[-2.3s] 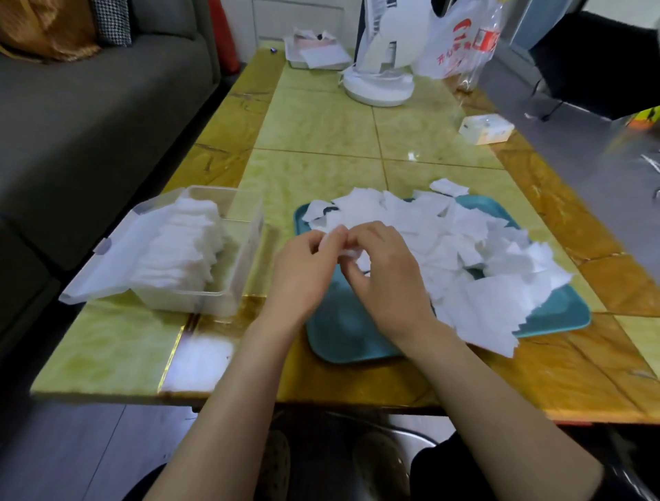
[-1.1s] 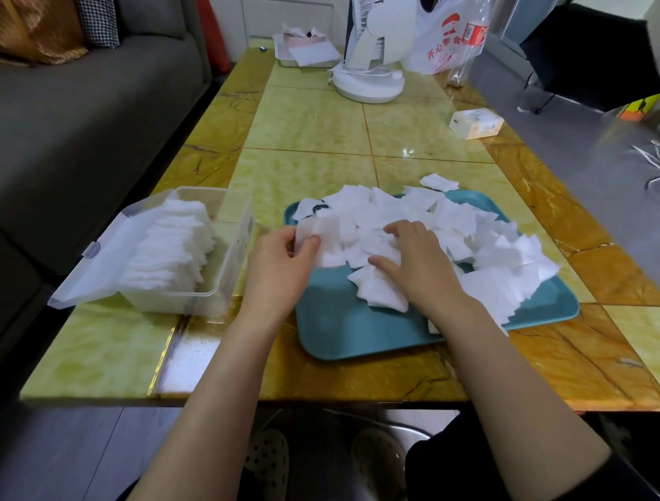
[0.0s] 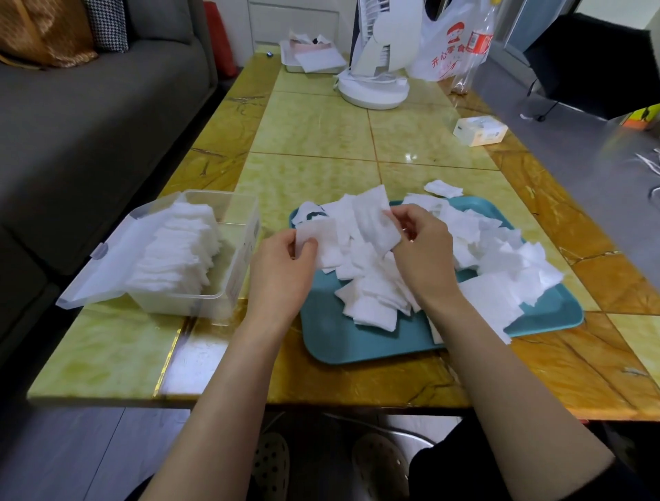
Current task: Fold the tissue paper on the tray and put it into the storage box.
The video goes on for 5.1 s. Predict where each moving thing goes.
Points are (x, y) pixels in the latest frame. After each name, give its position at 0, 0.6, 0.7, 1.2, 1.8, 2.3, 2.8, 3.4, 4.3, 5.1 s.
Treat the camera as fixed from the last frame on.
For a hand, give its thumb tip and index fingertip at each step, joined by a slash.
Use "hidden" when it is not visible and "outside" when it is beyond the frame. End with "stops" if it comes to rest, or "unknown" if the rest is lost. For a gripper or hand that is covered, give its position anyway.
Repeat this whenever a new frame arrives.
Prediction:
small stack of white tissue squares: (319, 241) (324, 240) (327, 241) (331, 237) (331, 240) (336, 249) (330, 252) (344, 254) (305, 238) (302, 238)
white tissue piece: (375, 219) (338, 238) (340, 240) (342, 237) (345, 240) (356, 238) (366, 225) (352, 249) hidden hidden
left hand: (306, 235)/(303, 251) (315, 235)/(318, 257) (324, 235)/(325, 253) (324, 232)/(339, 237) (326, 234)/(343, 241) (330, 243)/(335, 254) (323, 240)/(321, 257) (333, 240)/(333, 268) (290, 227)/(285, 254) (285, 226)/(283, 251)
right hand: (385, 210)/(379, 215) (348, 242)/(350, 243) (344, 244)/(346, 242) (349, 238)/(359, 219) (353, 235)/(357, 227) (357, 230)/(367, 222) (378, 213)/(376, 215) (353, 238)/(361, 238) (319, 278)/(320, 272) (324, 274)/(334, 273)

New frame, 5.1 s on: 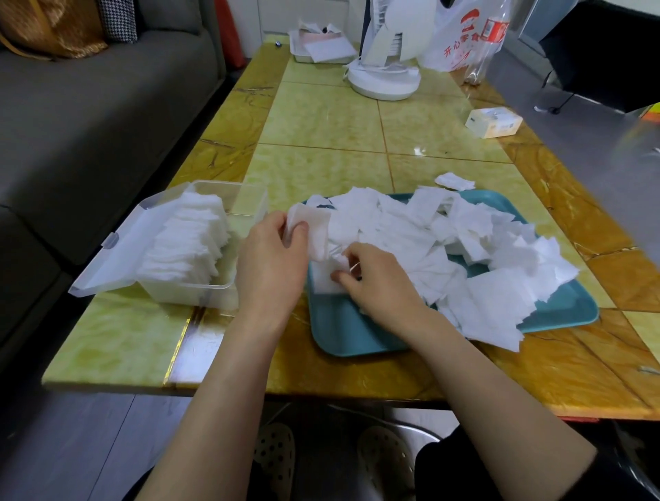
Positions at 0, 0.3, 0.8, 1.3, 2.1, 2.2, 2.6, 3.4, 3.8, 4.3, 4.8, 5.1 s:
small stack of white tissue squares: (311, 229) (311, 225) (339, 235) (341, 234) (344, 236) (343, 237) (333, 231) (337, 235) (348, 237) (365, 245) (347, 235) (350, 236)
white tissue piece: (329, 275) (362, 213) (350, 233) hidden hidden hidden hidden hidden hidden hidden hidden hidden
white tissue piece: hidden hidden hidden hidden hidden hidden (369, 262) (384, 253) (373, 251) (372, 246) hidden hidden
left hand: (295, 217)/(293, 242) (291, 213)/(294, 241) (328, 218)/(330, 244) (331, 228)/(334, 242) (335, 229)/(324, 247) (334, 229)/(326, 245) (321, 224)/(314, 245) (327, 227)/(326, 243) (348, 233)/(331, 256) (353, 214)/(354, 259) (337, 226)/(331, 244) (340, 227)/(333, 244)
right hand: (332, 266)/(343, 266) (369, 211)/(369, 221) (349, 231)/(358, 237) (376, 234)/(377, 233) (391, 265)/(394, 259) (400, 256)/(398, 259) (374, 264)/(376, 264) (400, 236)/(398, 246) (388, 236)/(378, 241) (382, 227)/(377, 233) (396, 235)/(396, 236) (383, 296)/(390, 263)

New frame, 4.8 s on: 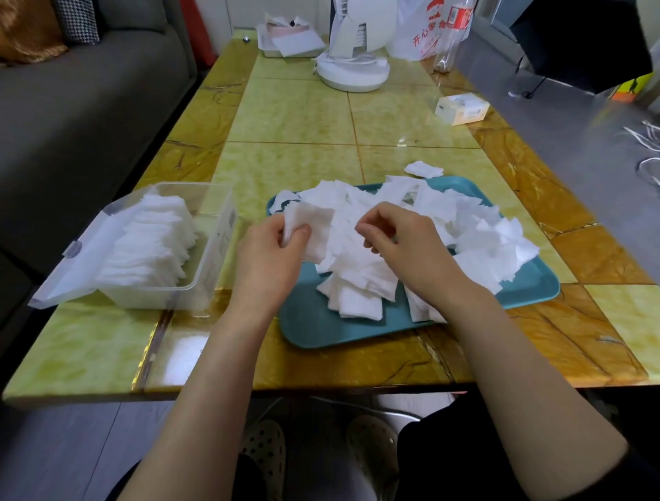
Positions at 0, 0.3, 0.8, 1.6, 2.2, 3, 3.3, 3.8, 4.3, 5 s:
small stack of white tissue squares: (310, 228) (313, 229) (316, 229) (304, 226) (329, 231) (287, 226) (231, 234) (198, 218) (170, 175) (164, 198)
white tissue piece: (358, 269) (360, 266) (354, 267) (355, 255) (346, 239) hidden hidden hidden hidden hidden
left hand: (299, 220)/(296, 238) (303, 220)/(298, 238) (306, 221)/(295, 241) (291, 218)/(295, 236) (335, 223)/(332, 246) (280, 236)/(295, 225) (227, 239)/(222, 249) (117, 270)/(106, 248) (121, 262)/(109, 239) (122, 262)/(108, 235)
right hand: (358, 225)/(358, 226) (350, 286)/(358, 253) (362, 244)/(364, 248) (365, 228)/(356, 234) (352, 214)/(350, 216) (288, 227)/(284, 215) (236, 229)/(248, 233) (207, 220)/(212, 204) (181, 169)/(181, 164) (182, 211)/(169, 206)

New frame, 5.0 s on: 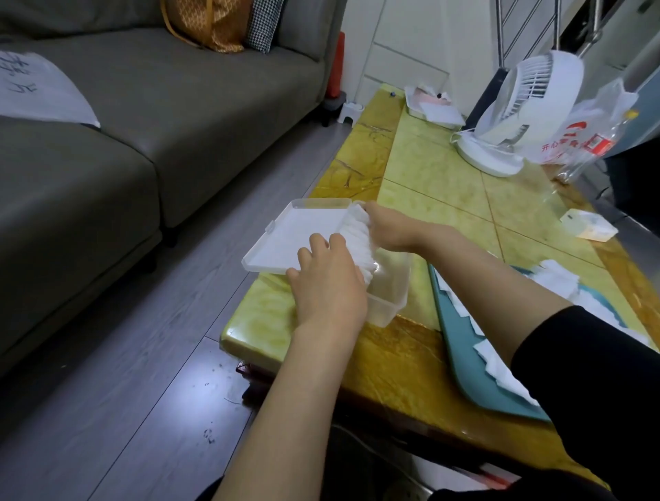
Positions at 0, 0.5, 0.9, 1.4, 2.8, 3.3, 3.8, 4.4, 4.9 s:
white tissue sheet: hidden hidden hidden hidden (570, 322) (540, 321) (530, 314) (542, 309) (535, 308)
left hand: (347, 261)/(337, 233) (348, 257)/(335, 236) (349, 257)/(336, 234) (359, 254)/(349, 229) (503, 310)/(492, 299) (525, 295)/(532, 308) (511, 279)/(508, 288) (544, 282)/(523, 302) (531, 276)/(505, 305)
right hand: (369, 230)/(356, 221) (372, 210)/(363, 207) (369, 219)/(361, 224) (393, 213)/(385, 199) (568, 318)/(595, 345) (539, 336)/(555, 311) (557, 319)/(555, 318) (556, 305)/(551, 311) (556, 313)/(560, 318)

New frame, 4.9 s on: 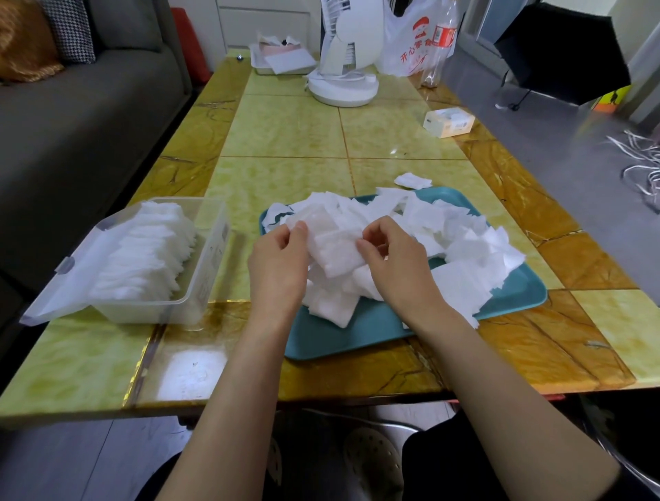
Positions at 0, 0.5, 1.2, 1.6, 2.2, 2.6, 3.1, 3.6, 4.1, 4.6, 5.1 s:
white tissue sheet: (331, 242) (336, 241) (343, 255) (350, 255) (352, 250) (353, 241) (339, 246) (347, 252) (350, 246) (315, 232) (314, 243)
white tissue piece: hidden hidden hidden hidden hidden hidden hidden hidden hidden (340, 284) (340, 271)
left hand: (302, 215)/(306, 250) (314, 222)/(310, 253) (316, 219)/(318, 255) (337, 224)/(335, 261) (353, 233)/(358, 250) (350, 229)/(366, 244) (313, 219)/(311, 256) (333, 231)/(350, 253) (354, 239)/(355, 238) (307, 232)/(300, 244) (302, 247)/(293, 261)
right hand: (357, 238)/(361, 241) (357, 232)/(348, 233) (348, 232)/(347, 221) (353, 230)/(354, 222) (356, 228)/(349, 225) (349, 239)/(354, 228) (351, 234)/(353, 229) (349, 238)/(353, 222) (357, 230)/(363, 232) (345, 280)/(354, 266) (342, 263)/(332, 263)

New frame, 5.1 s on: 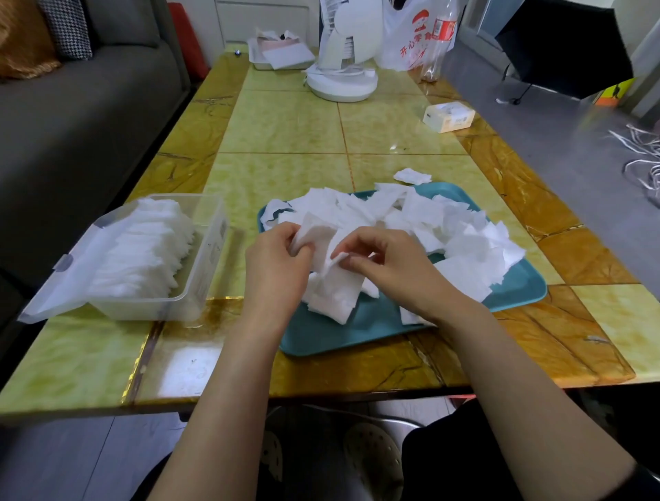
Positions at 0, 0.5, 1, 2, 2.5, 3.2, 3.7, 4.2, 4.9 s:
white tissue sheet: (312, 239) (331, 248) (337, 252) (301, 238) (302, 234) (336, 252) (334, 248) (310, 235) (332, 240)
white tissue piece: (338, 267) (351, 254) (347, 255) hidden hidden hidden hidden hidden hidden
white tissue piece: hidden (368, 279) (368, 279) (352, 283) (361, 228) (349, 258) (340, 249) hidden hidden
white tissue piece: hidden hidden hidden hidden hidden hidden (360, 270) (352, 258) (349, 254)
left hand: (300, 243)/(291, 257) (345, 253)/(331, 270) (338, 228)/(339, 259) (294, 229)/(283, 252) (291, 227)/(286, 252) (334, 237)/(331, 267) (330, 240)/(325, 262) (297, 228)/(294, 242) (342, 234)/(342, 253)
right hand: (340, 259)/(330, 259) (348, 235)/(356, 235) (346, 236)/(352, 221) (355, 291)/(349, 283) (378, 213)/(369, 217) (349, 235)/(349, 238) (352, 234)/(353, 235) (355, 250)/(358, 258) (349, 237)/(349, 240)

